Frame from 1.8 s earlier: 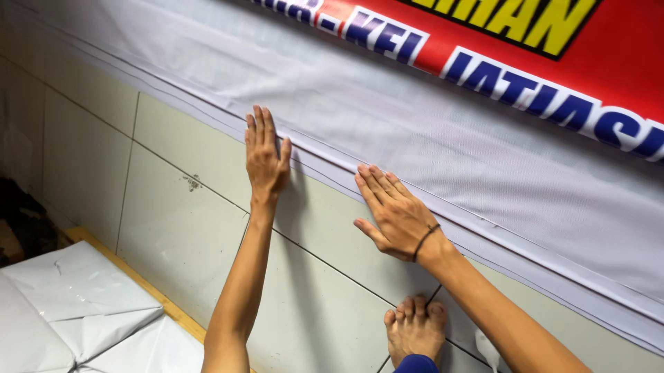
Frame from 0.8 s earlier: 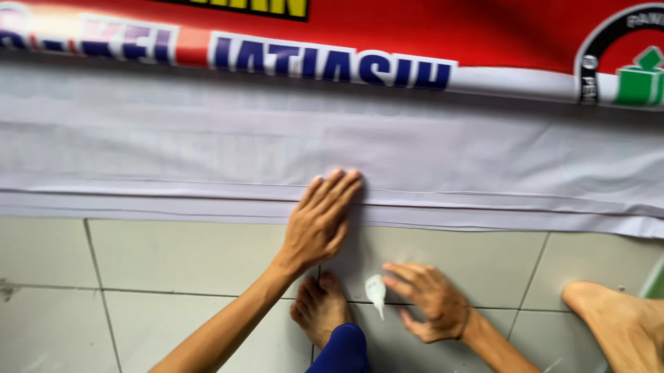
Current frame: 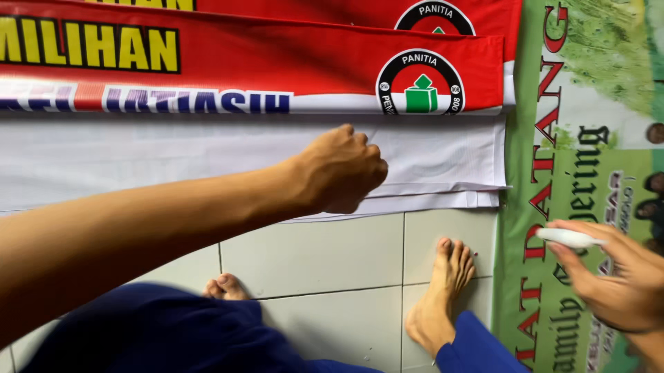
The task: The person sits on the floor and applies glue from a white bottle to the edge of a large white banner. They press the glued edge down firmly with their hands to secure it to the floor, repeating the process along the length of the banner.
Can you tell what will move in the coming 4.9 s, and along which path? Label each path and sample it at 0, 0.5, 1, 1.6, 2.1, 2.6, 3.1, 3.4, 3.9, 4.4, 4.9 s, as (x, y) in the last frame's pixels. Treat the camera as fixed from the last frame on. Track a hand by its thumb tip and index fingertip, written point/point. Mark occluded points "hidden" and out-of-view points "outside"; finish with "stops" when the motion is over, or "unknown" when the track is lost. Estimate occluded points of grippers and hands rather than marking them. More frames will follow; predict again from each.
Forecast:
small white glue bottle: (570, 237) (521, 176) (517, 188) (514, 193) (536, 188) (538, 188) (544, 189) (555, 191) (548, 192) (547, 192) (529, 210)
red and white vinyl banner: (176, 150) (309, 161) (356, 155) (356, 155) (362, 154) (365, 153) (367, 154) (374, 155) (388, 152) (387, 151) (377, 153)
left hand: (356, 189)/(359, 188) (469, 213)/(482, 190) (480, 221)/(495, 197) (473, 225)/(482, 207) (473, 227)/(482, 198) (475, 229)/(485, 199) (476, 230)/(487, 198) (481, 228)/(496, 193) (504, 223)/(512, 190) (503, 225)/(516, 188) (481, 226)/(492, 195)
right hand: (550, 250)/(556, 231) (514, 184)/(516, 173) (518, 197)/(515, 185) (511, 200)/(508, 193) (532, 192)/(531, 189) (534, 191)/(533, 189) (540, 193)/(537, 190) (553, 197)/(547, 192) (551, 200)/(543, 194) (551, 201)/(546, 192) (514, 221)/(517, 212)

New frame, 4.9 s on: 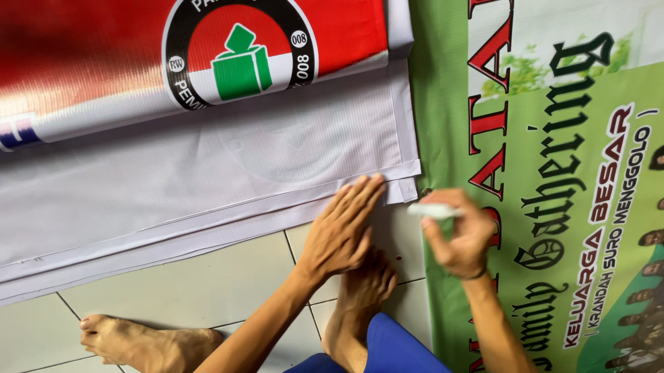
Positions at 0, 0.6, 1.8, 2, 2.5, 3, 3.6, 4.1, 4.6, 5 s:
small white glue bottle: (435, 211) (331, 258) (325, 255) stops
red and white vinyl banner: (197, 168) (201, 169) (187, 170) (184, 167) (163, 174) (155, 177) (148, 177) (123, 187) (105, 191) (82, 198)
left hand: (374, 236)/(386, 191) (321, 218)/(347, 190) (357, 200)/(385, 170) (378, 194)/(407, 167) (394, 196)/(396, 168) (383, 184)/(388, 182) (334, 202)/(350, 171) (343, 191)/(355, 182) (277, 204)/(281, 198) (258, 213)/(271, 208)
right hand: (422, 222)/(426, 207) (338, 256)/(329, 252) (370, 251)/(364, 228) (421, 195)/(434, 178) (414, 168)/(424, 174) (415, 166)/(415, 182) (417, 166)/(419, 178) (410, 181)/(403, 170) (414, 168)/(404, 167) (412, 169)/(403, 169)

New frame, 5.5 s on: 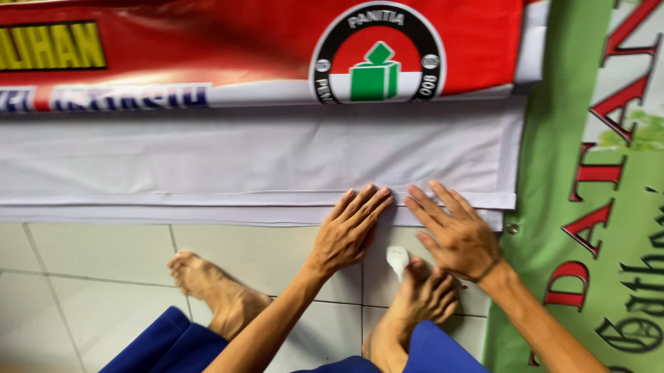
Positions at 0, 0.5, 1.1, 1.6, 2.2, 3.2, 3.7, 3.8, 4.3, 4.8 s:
red and white vinyl banner: (218, 153) (60, 178) (33, 184) outside outside outside outside outside outside (6, 164)
left hand: (372, 229)/(390, 203) (246, 227)/(247, 201) (31, 206)/(5, 198) outside outside outside outside outside (29, 213)/(22, 197) (45, 207)/(46, 202)
right hand: (419, 233)/(407, 205) (433, 244)/(406, 211) (235, 227)/(192, 203) outside outside outside outside outside (74, 205)/(61, 189) (138, 211)/(135, 200)

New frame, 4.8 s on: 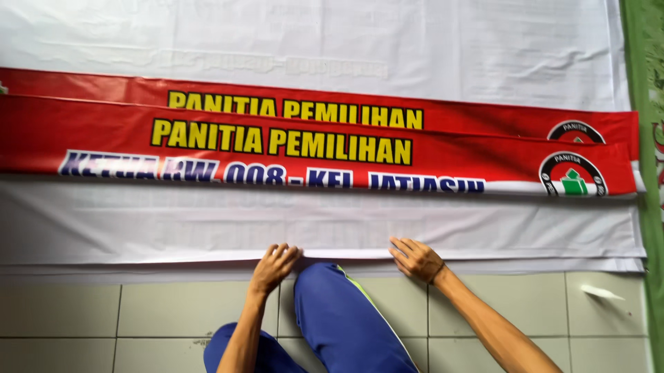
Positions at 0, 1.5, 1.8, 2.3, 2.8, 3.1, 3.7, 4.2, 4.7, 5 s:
red and white vinyl banner: (311, 223) (245, 152) (201, 152) (100, 145) (83, 133) (59, 128) (56, 129) (151, 143) (119, 140) (41, 129)
left hand: (296, 264)/(302, 259) (180, 175)/(163, 165) (107, 185)/(91, 180) (91, 191)/(90, 192) (113, 195)/(106, 196) (107, 194)/(103, 194) (96, 193)/(97, 196) (103, 193)/(93, 197) (11, 178)/(22, 181) (11, 173)/(25, 176)
right hand: (394, 263)/(390, 254) (410, 142)/(415, 131) (275, 133)/(287, 129) (52, 131)/(73, 125) (23, 100)/(37, 97) outside/(8, 78) (11, 171)/outside (203, 177)/(192, 157) (85, 128)/(67, 101) (7, 123)/outside

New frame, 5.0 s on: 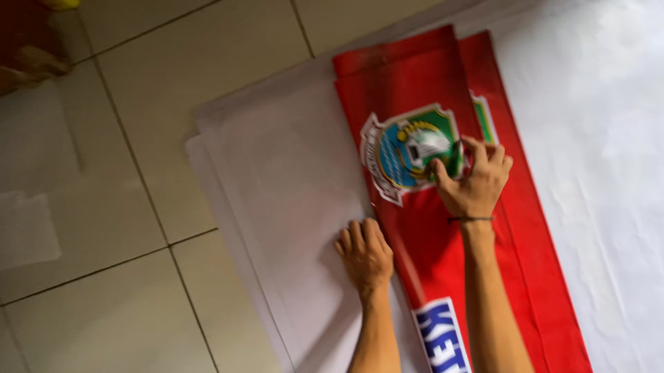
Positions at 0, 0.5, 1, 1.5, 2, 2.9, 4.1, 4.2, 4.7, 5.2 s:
red and white vinyl banner: (451, 254) (466, 246) (472, 251) (432, 287) outside outside outside outside outside outside
left hand: (374, 227)/(374, 238) (401, 234)/(383, 233) (394, 231)/(381, 240) (376, 216)/(367, 225) outside outside outside outside outside outside
right hand: (434, 169)/(463, 146) (340, 95)/(360, 91) (373, 85)/(386, 66) outside outside outside outside outside outside outside

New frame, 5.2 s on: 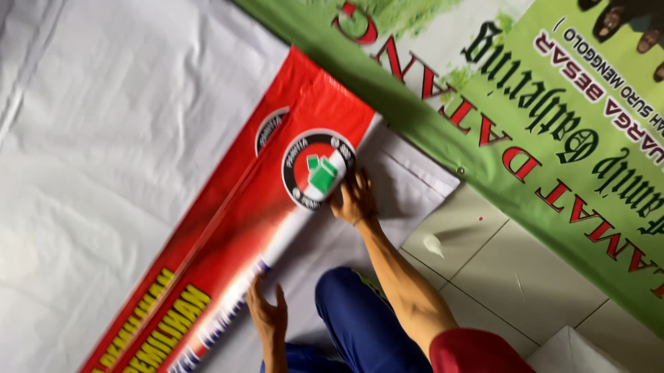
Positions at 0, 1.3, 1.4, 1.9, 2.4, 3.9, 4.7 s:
small white glue bottle: (433, 245) (433, 245) (433, 245) (463, 280) stops
red and white vinyl banner: (239, 254) (219, 230) stops
red and white vinyl banner: (306, 275) (306, 275) (306, 275) (281, 285) (278, 290) (296, 268) (294, 278)
left hand: (277, 290)/(260, 278) (388, 278)/(375, 265) (388, 276)/(375, 264) (364, 262)/(359, 258) (359, 270)/(355, 260) (370, 302)/(385, 286) (438, 270)/(429, 248)
right hand: (330, 200)/(342, 178) (496, 277)/(495, 254) (459, 269)/(471, 236) (453, 279)/(456, 276) (501, 261)/(509, 232) (436, 205)/(438, 201) (434, 200)/(441, 196)

